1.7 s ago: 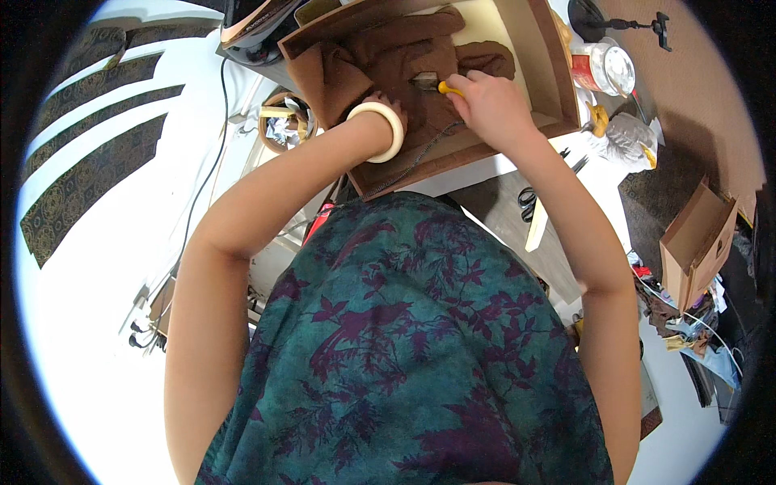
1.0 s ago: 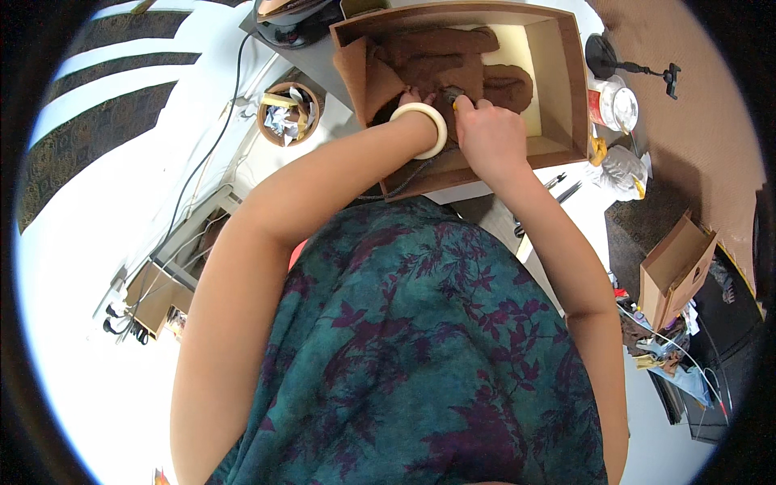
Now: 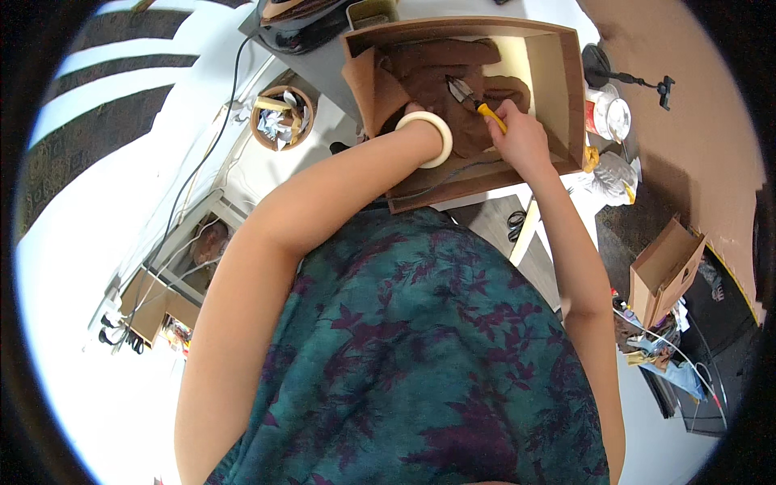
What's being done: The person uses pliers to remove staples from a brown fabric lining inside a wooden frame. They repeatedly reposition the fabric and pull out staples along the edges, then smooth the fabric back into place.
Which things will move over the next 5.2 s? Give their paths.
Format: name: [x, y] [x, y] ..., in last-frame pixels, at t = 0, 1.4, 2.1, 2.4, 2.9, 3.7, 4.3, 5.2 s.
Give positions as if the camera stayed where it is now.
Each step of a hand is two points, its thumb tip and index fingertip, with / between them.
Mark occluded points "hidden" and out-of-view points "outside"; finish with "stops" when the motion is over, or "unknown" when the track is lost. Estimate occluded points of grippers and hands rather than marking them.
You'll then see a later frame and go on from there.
brown fabric lining: [434, 95] [435, 106] [436, 102] [434, 103] [440, 104] [436, 102] [474, 109] [474, 109]
yellow-handled corded tool: [483, 109] [484, 92] [477, 70] [481, 69] [461, 61] [450, 60] [418, 50] [364, 26]
left hand: [412, 154]/[426, 123] [415, 73]/[438, 46] [432, 37]/[439, 31] [439, 20]/[440, 31] [444, 21]/[440, 29] [379, 79]/[383, 60] [437, 93]/[433, 97] [334, 13]/[315, 27]
right hand: [489, 117]/[502, 117] [492, 103]/[504, 103] [490, 84]/[502, 83] [491, 83]/[504, 81] [474, 73]/[489, 67] [463, 76]/[476, 69] [405, 137]/[445, 96] [519, 244]/[519, 241]

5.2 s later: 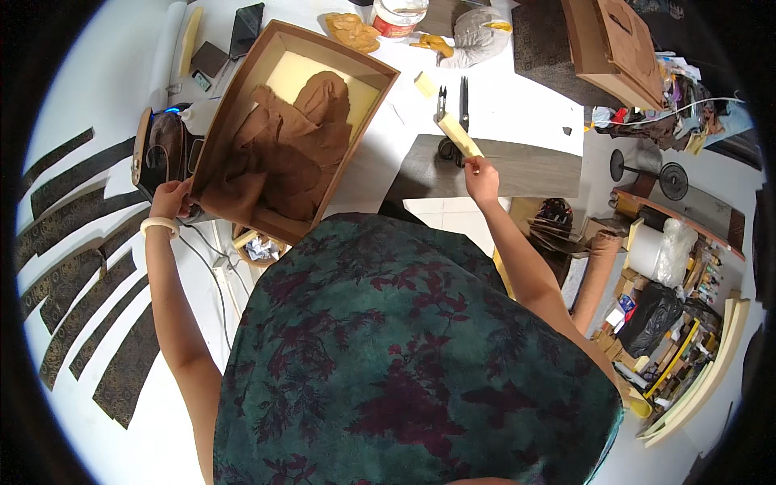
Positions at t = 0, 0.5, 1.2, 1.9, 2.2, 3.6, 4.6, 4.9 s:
small black metal snips: [441, 101] [447, 93] [418, 59] [296, 97] [286, 101] [282, 94] stops
left hand: [189, 178]/[191, 193] [235, 122]/[233, 114] [270, 103]/[275, 95] [268, 91]/[271, 89] [267, 90]/[268, 89] [258, 106]/[264, 96] [256, 126]/[264, 96] [261, 125]/[269, 97]
right hand: [469, 163]/[468, 161] [442, 103]/[460, 97] [409, 75]/[418, 63] [297, 107]/[312, 91] [303, 104]/[302, 78] [283, 95]/[293, 80] stops

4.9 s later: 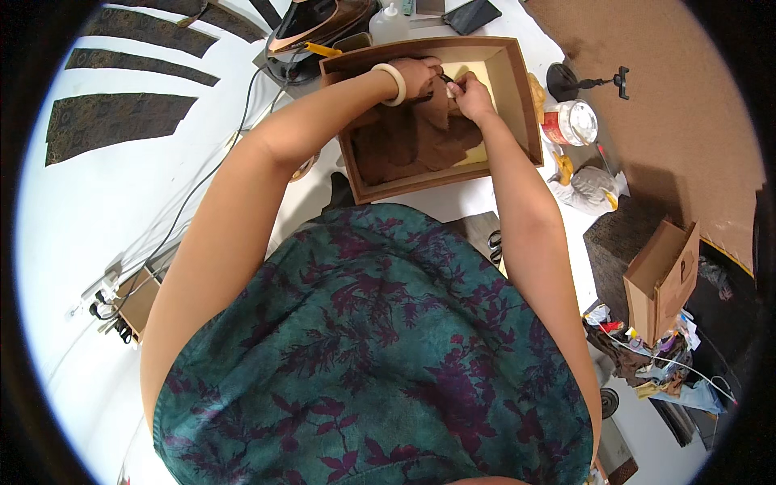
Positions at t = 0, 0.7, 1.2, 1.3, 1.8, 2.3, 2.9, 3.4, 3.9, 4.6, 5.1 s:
small black metal snips: [446, 79] [440, 82] [438, 82] [439, 81] [439, 83] [437, 82] [435, 79] [438, 78] [451, 83] [438, 73] [427, 66]
left hand: [412, 84]/[437, 74] [409, 77]/[432, 70] [412, 77]/[435, 69] [412, 78]/[435, 69] [411, 77]/[435, 68] [411, 76]/[436, 68] [410, 79]/[431, 74] [407, 79]/[432, 73] [405, 78]/[434, 70] [416, 71]/[424, 65] [417, 62]/[426, 59]
right hand: [448, 84]/[461, 83] [438, 85]/[462, 87] [437, 84]/[457, 87] [437, 84]/[457, 86] [439, 87]/[458, 88] [434, 84]/[452, 88] [435, 82]/[451, 84] [439, 82]/[450, 83] [454, 89]/[466, 92] [440, 82]/[452, 78] [427, 75]/[436, 66]

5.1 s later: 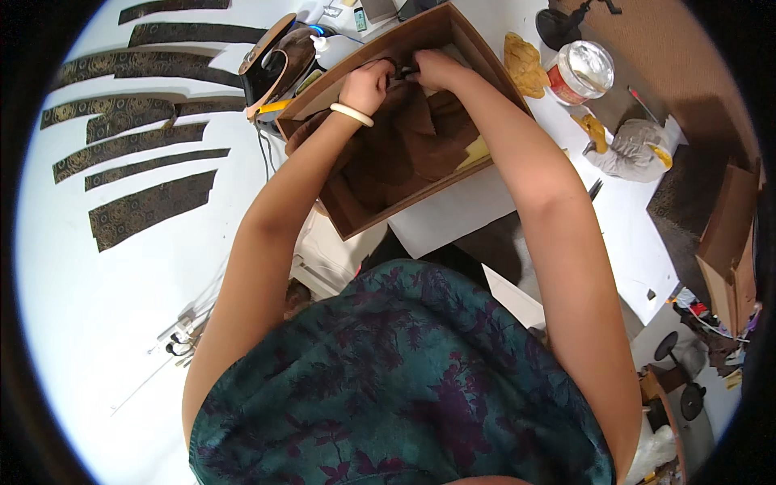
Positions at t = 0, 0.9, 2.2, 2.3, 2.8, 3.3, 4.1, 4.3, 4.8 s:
small black metal snips: [407, 72] [395, 71] [391, 76] [389, 78] [383, 80] [384, 80] [380, 81] stops
left hand: [384, 73]/[392, 67] [378, 72]/[384, 67] [369, 71]/[376, 70] [367, 71]/[374, 70] [369, 76]/[373, 71] [358, 83]/[365, 78] [364, 77]/[367, 75] [364, 78]/[367, 74] [355, 81]/[358, 75]
right hand: [411, 81]/[418, 67] [399, 76]/[411, 69] [394, 82]/[404, 76] [392, 85]/[401, 77] [387, 87]/[393, 79] [389, 88]/[397, 79] [381, 89]/[392, 81] stops

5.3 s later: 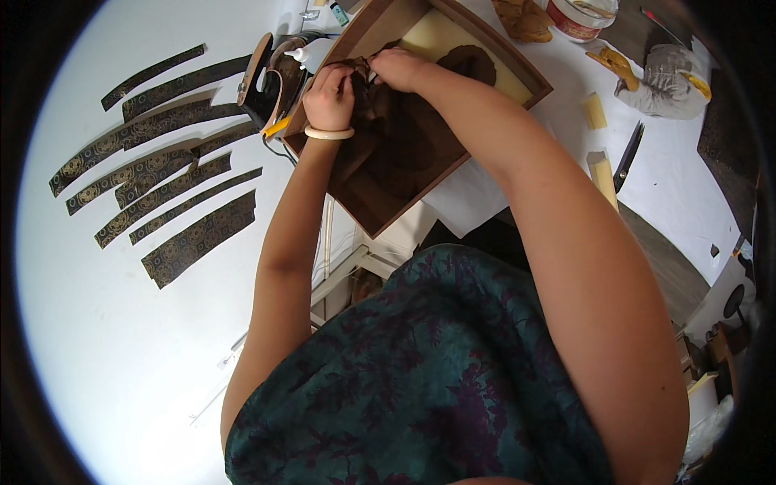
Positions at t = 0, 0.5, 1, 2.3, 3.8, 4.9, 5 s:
brown fabric lining: [400, 126] [400, 128] [400, 128] [396, 134] [387, 131] stops
small black metal snips: [371, 74] [370, 80] [373, 79] [365, 90] [363, 97] hidden hidden
left hand: [348, 74]/[349, 70] [340, 80]/[340, 74] [332, 83]/[334, 79] [322, 93]/[321, 89] [301, 108]/[301, 104] [293, 118]/[293, 115] [291, 118]/[292, 115]
right hand: [379, 83]/[383, 72] [377, 89]/[379, 76] [384, 85]/[384, 78] [383, 88]/[378, 89] [378, 90]/[371, 91] [374, 111]/[368, 101] [374, 113]/[369, 103]

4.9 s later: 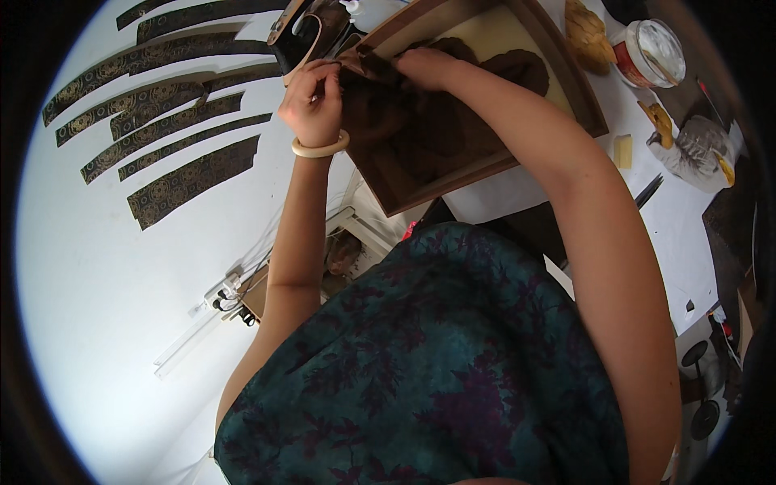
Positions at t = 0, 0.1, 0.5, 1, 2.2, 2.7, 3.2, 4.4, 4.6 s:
brown wooden box frame: [458, 97] [458, 97] [458, 97] [458, 97] [466, 143] [510, 131] [517, 132] [510, 118] [510, 118]
brown fabric lining: [424, 112] [424, 112] [422, 113] [419, 117] [443, 134] [496, 108] stops
small black metal snips: hidden hidden hidden hidden [600, 197] [532, 254] [535, 115] [532, 66] [532, 66]
left hand: [331, 72]/[334, 68] [330, 72]/[332, 68] [306, 78]/[306, 75] [302, 77]/[302, 78] [342, 117]/[336, 83] [471, 12]/outside outside [462, 56]/[479, 53] [452, 58]/[451, 56]
right hand: [409, 83]/[405, 71] [408, 85]/[405, 73] [407, 84]/[403, 70] [404, 82]/[397, 79] [596, 201]/[605, 205] [523, 245]/[533, 256] [535, 122]/[550, 123] [533, 77]/[547, 74] [533, 74]/[546, 75]

